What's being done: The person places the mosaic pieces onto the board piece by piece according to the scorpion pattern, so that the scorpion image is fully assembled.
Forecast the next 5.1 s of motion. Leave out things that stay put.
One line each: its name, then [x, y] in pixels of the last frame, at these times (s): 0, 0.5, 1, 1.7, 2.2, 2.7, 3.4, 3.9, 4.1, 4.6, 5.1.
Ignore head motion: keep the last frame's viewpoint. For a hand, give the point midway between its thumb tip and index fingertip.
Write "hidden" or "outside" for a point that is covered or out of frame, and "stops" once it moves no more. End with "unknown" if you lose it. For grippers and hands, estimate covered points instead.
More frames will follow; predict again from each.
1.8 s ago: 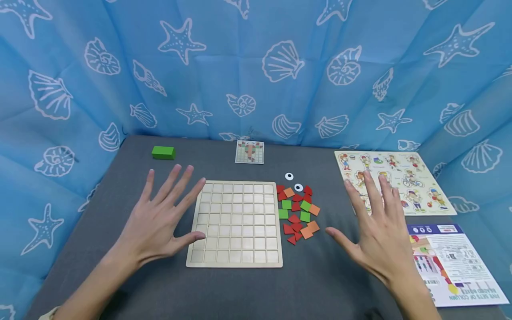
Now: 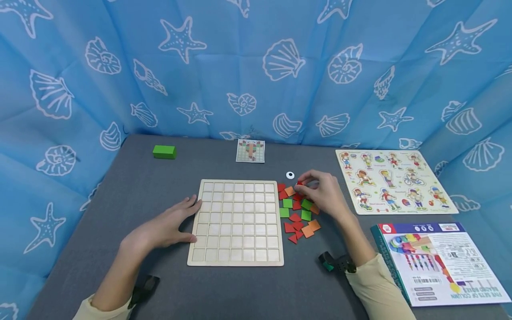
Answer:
red quarter-circle tile: [300, 183] [281, 188] [273, 195] [271, 196] stops
left hand: [205, 220] [208, 221] [207, 218] [205, 209] [204, 215] [204, 225] stops
right hand: [302, 185] [282, 191] [276, 196] [273, 199] [272, 199] [280, 195] [300, 192] [293, 192] stops

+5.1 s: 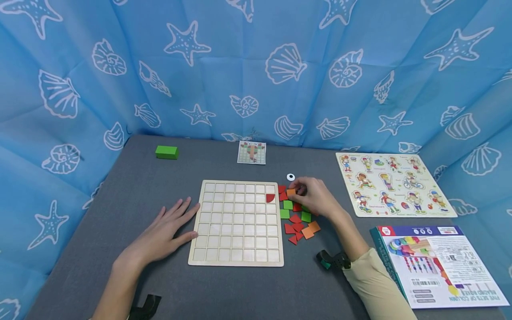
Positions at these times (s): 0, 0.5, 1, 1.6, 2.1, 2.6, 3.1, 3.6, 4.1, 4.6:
green square tile: [287, 204] [287, 204] [287, 204] [288, 205] [271, 202] [261, 197] stops
red quarter-circle tile: [282, 188] [282, 188] [282, 188] [282, 188] hidden hidden hidden [281, 187] [283, 187] [270, 188]
right hand: [294, 194] [293, 196] [295, 203] [292, 205] [278, 202] [266, 199] [276, 192] [284, 189] [284, 190] [274, 190]

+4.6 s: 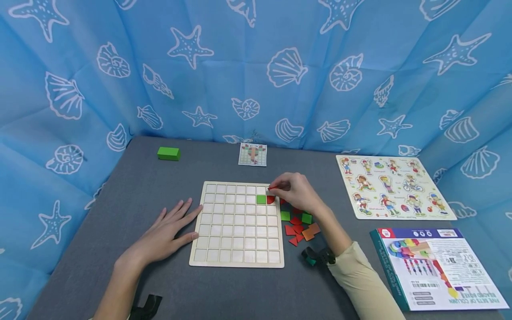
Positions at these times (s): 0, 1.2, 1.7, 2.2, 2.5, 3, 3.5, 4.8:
round white eye tile: hidden hidden [290, 178] [291, 178] [285, 178] [268, 188] [258, 187] [250, 190]
right hand: [274, 191] [268, 187] [293, 176] [294, 179] [289, 179] [273, 188] [260, 186] [255, 188]

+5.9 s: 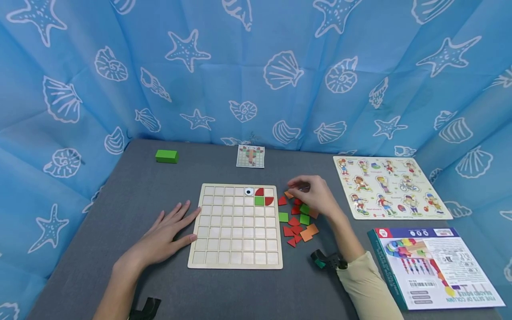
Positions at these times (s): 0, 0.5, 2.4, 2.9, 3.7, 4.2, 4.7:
red quarter-circle tile: [282, 201] [282, 201] [282, 201] [284, 200] [252, 199] stops
right hand: [293, 189] [296, 198] [290, 197] [288, 203] [258, 199] [253, 202] [276, 193]

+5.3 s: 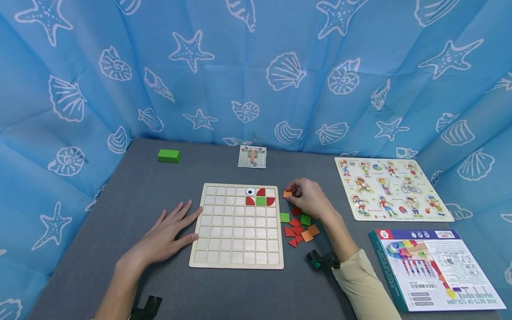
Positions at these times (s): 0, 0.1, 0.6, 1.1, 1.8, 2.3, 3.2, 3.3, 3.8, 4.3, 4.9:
orange square tile: [287, 194] [288, 194] [276, 188] [244, 197] [240, 200] stops
red quarter-circle tile: [297, 212] [297, 212] [297, 212] [297, 212] [297, 212] [297, 211] [297, 209] [297, 209] [293, 206] [256, 200] [230, 200]
right hand: [291, 196] [291, 195] [278, 191] [249, 196] [245, 200] [270, 202] [300, 212] [301, 212] [297, 209] [263, 200] [235, 198]

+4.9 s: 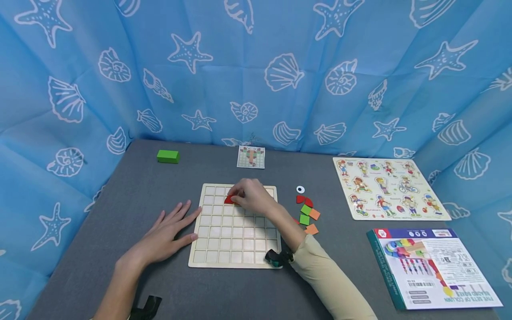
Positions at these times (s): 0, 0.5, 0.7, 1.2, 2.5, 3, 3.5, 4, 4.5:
green square tile: [306, 210] [306, 210] [306, 210] hidden [292, 203] [251, 201] [222, 199] stops
right hand: [234, 198] [233, 202] [240, 201] [280, 204] [299, 203] [259, 202] [229, 202] [224, 202] [242, 200]

